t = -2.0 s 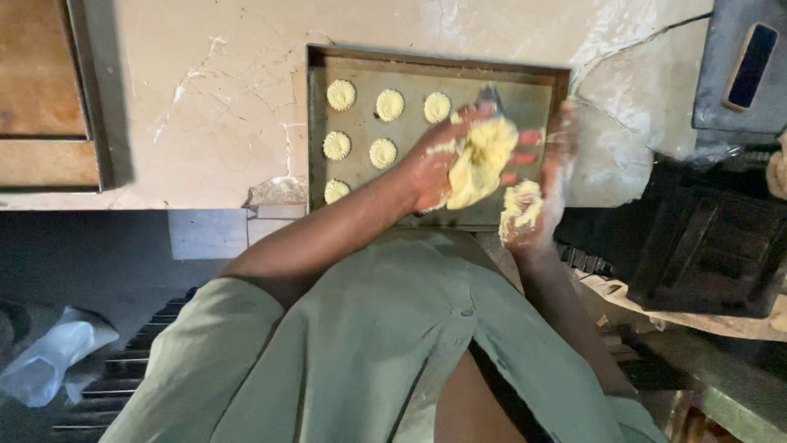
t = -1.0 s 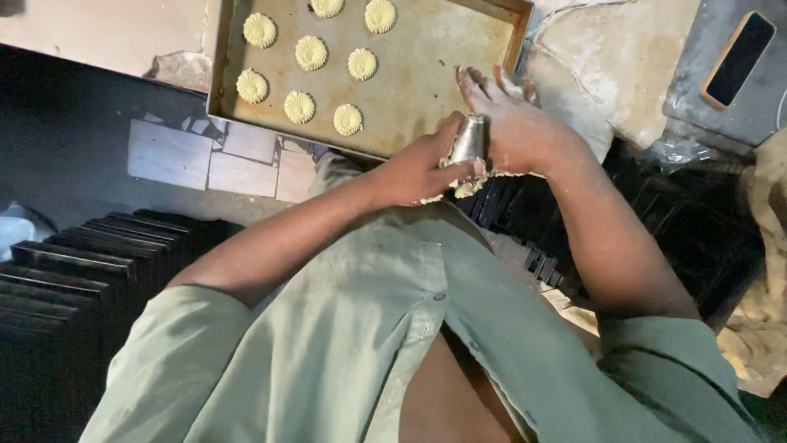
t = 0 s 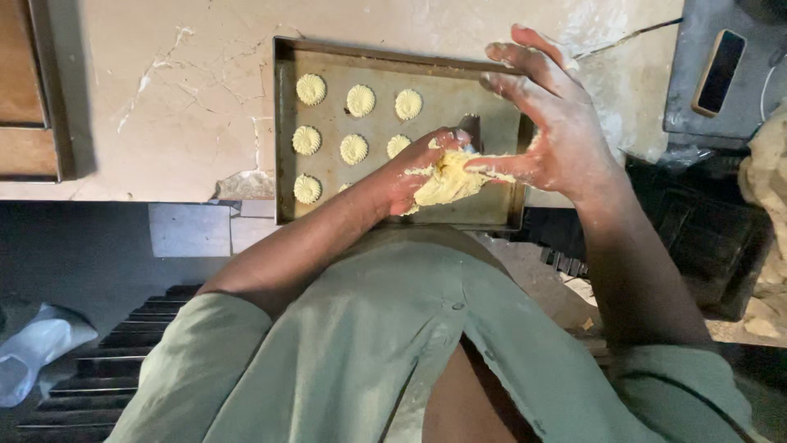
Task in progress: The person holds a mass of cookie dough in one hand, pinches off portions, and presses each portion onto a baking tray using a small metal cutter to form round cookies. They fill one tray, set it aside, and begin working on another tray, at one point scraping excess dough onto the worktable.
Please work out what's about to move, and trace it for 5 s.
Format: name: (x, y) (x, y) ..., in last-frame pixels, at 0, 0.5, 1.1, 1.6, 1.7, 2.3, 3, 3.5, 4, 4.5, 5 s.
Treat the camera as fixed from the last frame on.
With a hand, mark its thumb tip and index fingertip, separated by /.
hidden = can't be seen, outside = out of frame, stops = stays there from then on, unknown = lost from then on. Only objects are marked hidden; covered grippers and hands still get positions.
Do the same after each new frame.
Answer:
metal piping nozzle: (469, 133) (483, 133) (426, 180) (429, 140) (441, 138) (448, 122) (439, 151) (444, 183) (434, 200) (451, 177) (489, 174)
lump of yellow cookie dough: (449, 180) (489, 177) (430, 215) (438, 168) (448, 171) (467, 149) (465, 173) (465, 204) (461, 228) (465, 196) (496, 198)
left hand: (454, 135)/(470, 143) (488, 144)/(495, 135) (426, 180)/(440, 190) (425, 141)/(443, 146) (442, 160)/(457, 148) (452, 125)/(469, 129) (445, 156)/(459, 154) (447, 189)/(463, 182) (438, 201)/(451, 193) (445, 179)/(466, 168) (485, 181)/(501, 177)
right hand: (472, 166)/(486, 94) (517, 111)/(503, 98) (517, 130)/(532, 95) (450, 167)/(449, 119) (458, 162)/(449, 126) (473, 132)/(474, 121) (463, 158)/(463, 150) (465, 194)/(453, 177) (450, 199)/(444, 190) (475, 196)/(453, 158) (511, 188)/(503, 157)

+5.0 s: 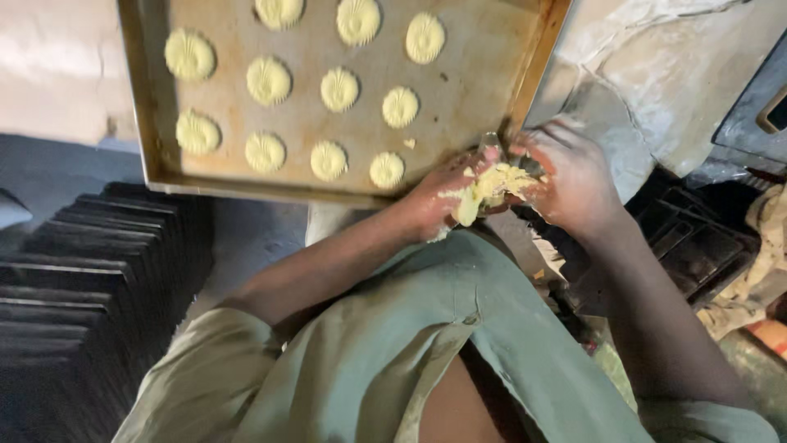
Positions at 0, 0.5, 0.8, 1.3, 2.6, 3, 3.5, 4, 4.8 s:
metal piping nozzle: (492, 150) (504, 77) (500, 83) (497, 136) (470, 174) (457, 164) (496, 175) (458, 156) (429, 130)
lump of yellow cookie dough: (492, 187) (524, 118) (523, 141) (519, 172) (492, 220) (474, 192) (502, 230) (432, 203) (433, 173)
left hand: (484, 159)/(505, 157) (515, 83)/(531, 89) (506, 95)/(526, 95) (517, 158)/(529, 145) (471, 179)/(488, 179) (457, 175)/(478, 173) (496, 175)/(514, 176) (453, 163)/(463, 182) (421, 150)/(439, 145)
right hand: (514, 183)/(516, 142) (538, 93)/(535, 81) (525, 98)/(531, 80) (525, 165)/(515, 147) (475, 183)/(486, 176) (506, 243)/(492, 178) (503, 257)/(524, 195) (449, 205)/(547, 106) (495, 121)/(464, 92)

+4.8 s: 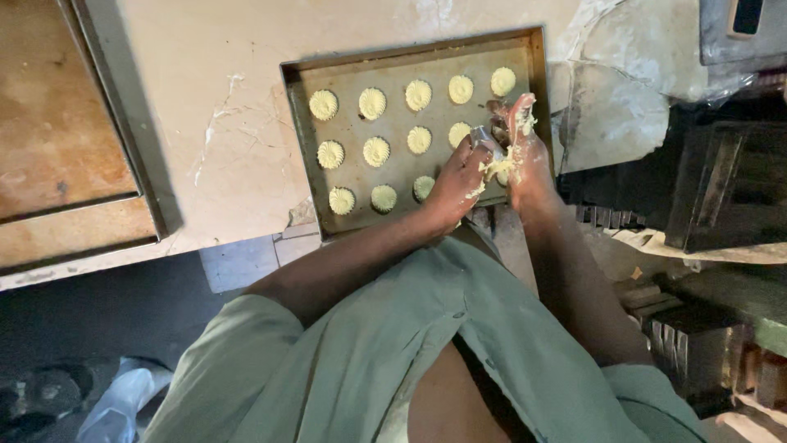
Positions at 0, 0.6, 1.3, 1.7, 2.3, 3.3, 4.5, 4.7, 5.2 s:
metal piping nozzle: (483, 139) (370, 157) (457, 193) (454, 144) (399, 204) (450, 278) (447, 259) (441, 236) (473, 217)
metal baking tray: (418, 133) (418, 133) (418, 133) (418, 133) (419, 152) (477, 371) (490, 352) stops
lump of yellow cookie dough: (498, 166) (380, 190) (464, 223) (466, 169) (398, 210) (446, 282) (452, 268) (456, 256) (465, 226)
left hand: (484, 152)/(494, 147) (377, 161)/(381, 155) (447, 195)/(459, 194) (458, 155)/(465, 151) (409, 184)/(420, 204) (445, 292)/(447, 273) (446, 276)/(462, 253) (444, 253)/(456, 230) (476, 216)/(475, 205)
right hand: (527, 109)/(493, 111) (459, 157)/(483, 98) (472, 213)/(446, 148) (478, 144)/(470, 130) (493, 242)/(502, 236) (463, 369)/(453, 369) (441, 258)/(440, 253) (437, 235)/(443, 225) (473, 216)/(463, 205)

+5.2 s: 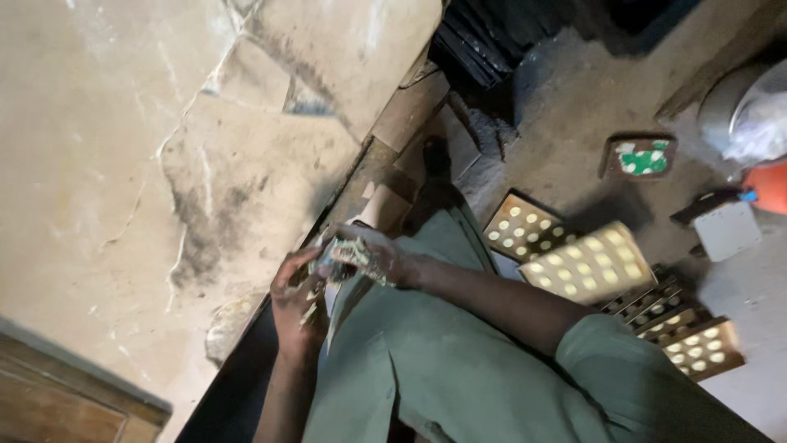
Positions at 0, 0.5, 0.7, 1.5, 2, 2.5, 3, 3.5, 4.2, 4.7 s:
metal piping nozzle: (334, 262) (312, 272) (268, 259) outside outside outside (7, 354) (90, 355) (124, 370) (159, 397)
lump of yellow cookie dough: (317, 293) (303, 300) (233, 318) outside outside outside (34, 358) (98, 360) (113, 367) (176, 397)
left hand: (324, 271)/(318, 257) (260, 282)/(274, 255) (180, 339)/(208, 301) outside outside outside outside outside outside (158, 426)/(151, 408)
right hand: (337, 258)/(326, 250) (307, 263)/(299, 263) (263, 254)/(271, 264) outside outside outside outside/(3, 358) (51, 355)/(74, 375) (109, 380)/(127, 380) (130, 394)/(148, 384)

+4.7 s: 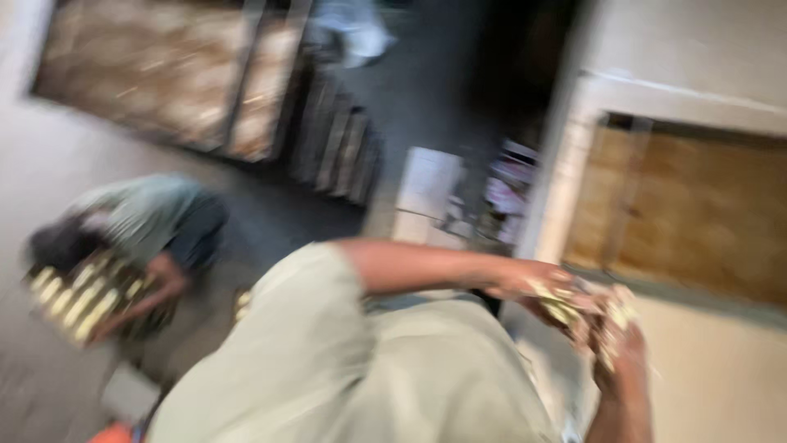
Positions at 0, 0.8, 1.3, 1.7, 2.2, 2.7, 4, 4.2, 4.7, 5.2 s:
metal piping nozzle: (578, 310) (578, 235) (638, 323) outside outside outside outside outside outside outside
metal baking tray: (713, 215) outside outside outside outside outside stops
lump of yellow cookie dough: (559, 305) (579, 242) (634, 335) (583, 424) outside outside outside outside outside hidden
left hand: (571, 300)/(585, 297) (591, 221)/(588, 230) (648, 336)/(644, 326) outside outside outside outside outside outside outside
right hand: (612, 303)/(595, 302) outside outside outside outside outside outside outside outside outside

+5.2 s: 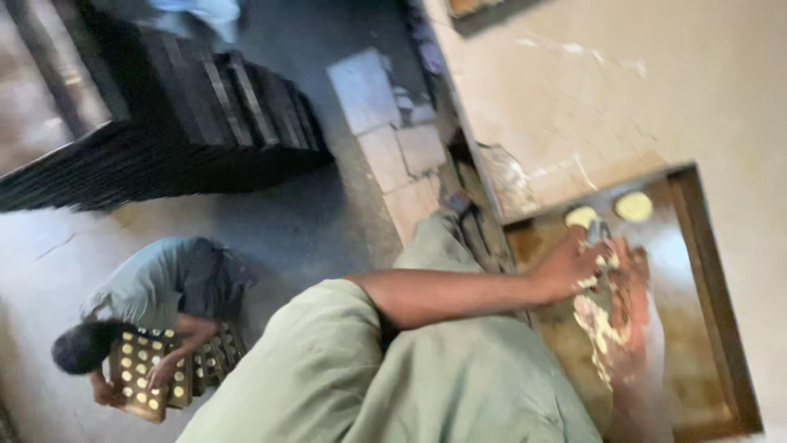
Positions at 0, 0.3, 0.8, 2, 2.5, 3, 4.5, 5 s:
metal piping nozzle: (598, 237) (578, 234) (634, 271) (537, 252) (514, 186) (498, 114) (484, 136) (483, 133)
lump of yellow cookie dough: hidden hidden hidden hidden (516, 192) (486, 131) hidden hidden
left hand: (611, 245)/(604, 254) (593, 244)/(597, 265) (626, 304)/(633, 251) (564, 227)/(574, 249) (528, 159)/(534, 183) (494, 120)/(507, 122) (494, 141)/(481, 138) (495, 136)/(480, 130)
right hand: (594, 303)/(625, 257) (604, 261)/(611, 212) (659, 238)/(660, 181) (565, 230)/(607, 128) (572, 175)/(609, 139) (714, 288)/(769, 310) unknown

